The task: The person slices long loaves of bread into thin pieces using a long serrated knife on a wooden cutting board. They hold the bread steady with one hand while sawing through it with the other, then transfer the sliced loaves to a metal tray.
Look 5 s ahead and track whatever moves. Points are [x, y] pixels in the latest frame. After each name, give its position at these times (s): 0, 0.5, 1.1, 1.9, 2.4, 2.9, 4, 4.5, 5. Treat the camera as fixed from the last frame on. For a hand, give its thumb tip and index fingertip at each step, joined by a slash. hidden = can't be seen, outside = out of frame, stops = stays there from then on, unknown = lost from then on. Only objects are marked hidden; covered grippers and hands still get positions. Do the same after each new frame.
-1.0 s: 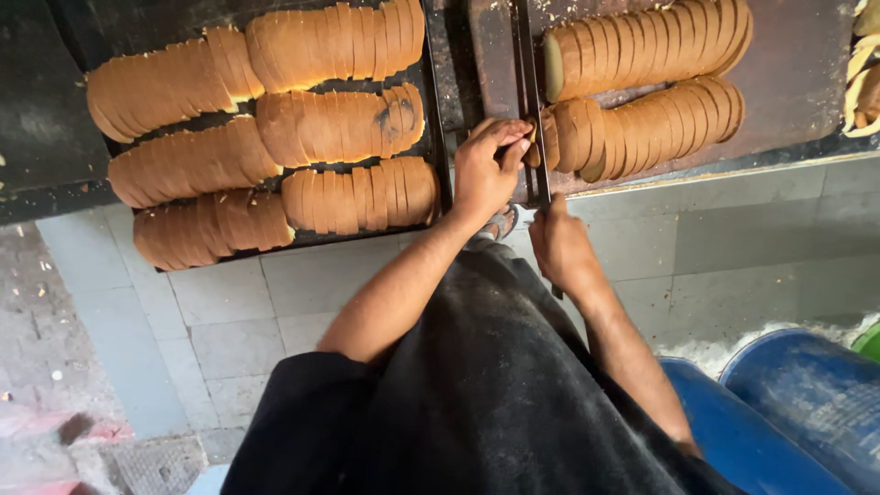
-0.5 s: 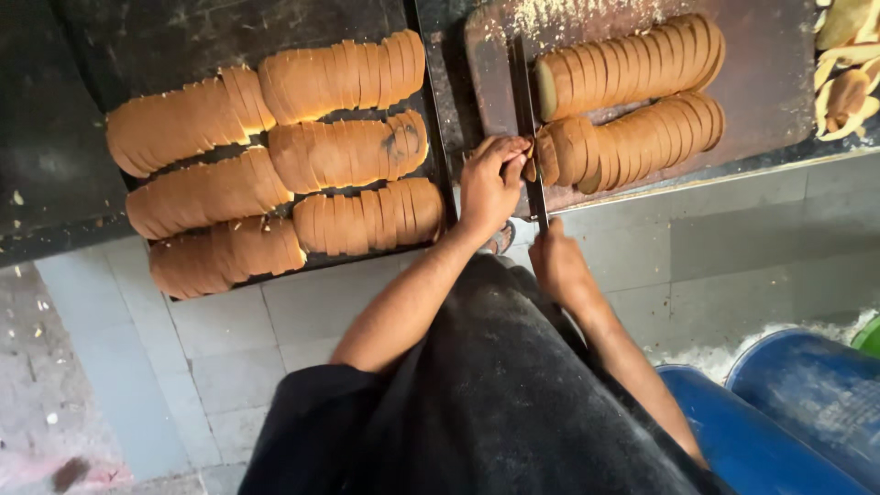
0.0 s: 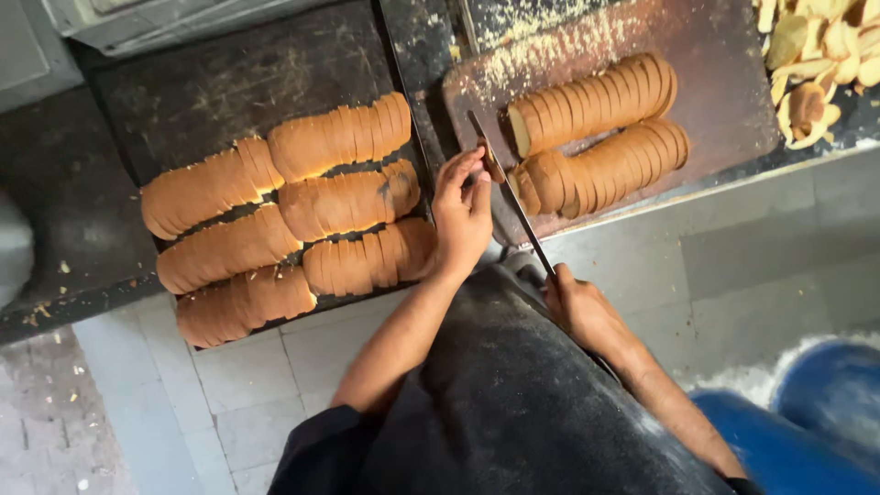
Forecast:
long serrated knife: [514, 203] [818, 30] outside outside outside outside outside outside outside
sliced bread loaf: [591, 104] [591, 104] [591, 104] [597, 75] [574, 80] [534, 75] [220, 122] stops
sliced bread loaf: [602, 169] [602, 169] [608, 168] [628, 167] [628, 167] [628, 167] [628, 167] [655, 140] [653, 150]
bread end slice: [491, 162] [766, 4] outside stops
left hand: [489, 174]/[486, 151] [775, 26]/outside [532, 191]/[508, 167] [533, 129]/[506, 98] [546, 132]/[514, 63] [482, 119]/[465, 53] [403, 207]/[372, 165] [590, 205]/[575, 124] [592, 196]/[564, 130]
right hand: [550, 289]/[560, 281] [774, 152]/[786, 148] [758, 69]/[787, 46] [655, 89]/[679, 21] [629, 104]/[630, 11] [575, 103]/[572, 18] [639, 95]/[649, 75] [777, 96]/[805, 87] [786, 92]/[785, 96]

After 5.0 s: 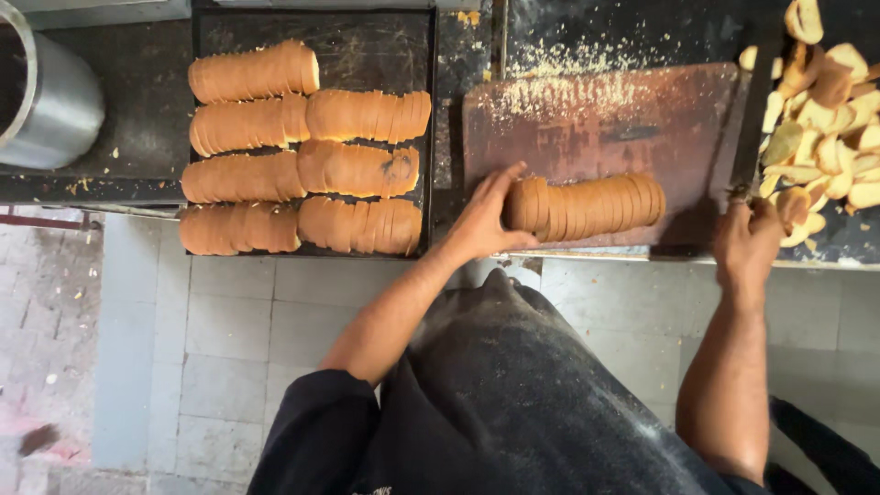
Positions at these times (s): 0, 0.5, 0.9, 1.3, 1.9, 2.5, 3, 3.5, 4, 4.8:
long serrated knife: [753, 117] [512, 183] [483, 202] [476, 185] [477, 212] [484, 172] [494, 207] [489, 209] [604, 170] [754, 92]
sliced bread loaf: [584, 206] [574, 215] [567, 221] [566, 219] [567, 218] [563, 217] [562, 214] [563, 213] [607, 202] [599, 216]
left hand: [528, 235]/[517, 168] [506, 216]/[503, 192] [497, 220]/[495, 197] [496, 219]/[493, 197] [497, 220]/[493, 202] [494, 215]/[492, 207] [491, 211]/[490, 209] [492, 213]/[490, 210] [602, 184]/[611, 152] [563, 260]/[561, 178]
right hand: [741, 205]/[741, 209] [529, 282]/[533, 282] [505, 305]/[514, 306] [497, 294]/[507, 298] [500, 310]/[510, 313] [503, 279]/[514, 277] [511, 306]/[515, 318] [498, 306]/[512, 305] [573, 278]/[577, 279] [735, 197]/[765, 187]

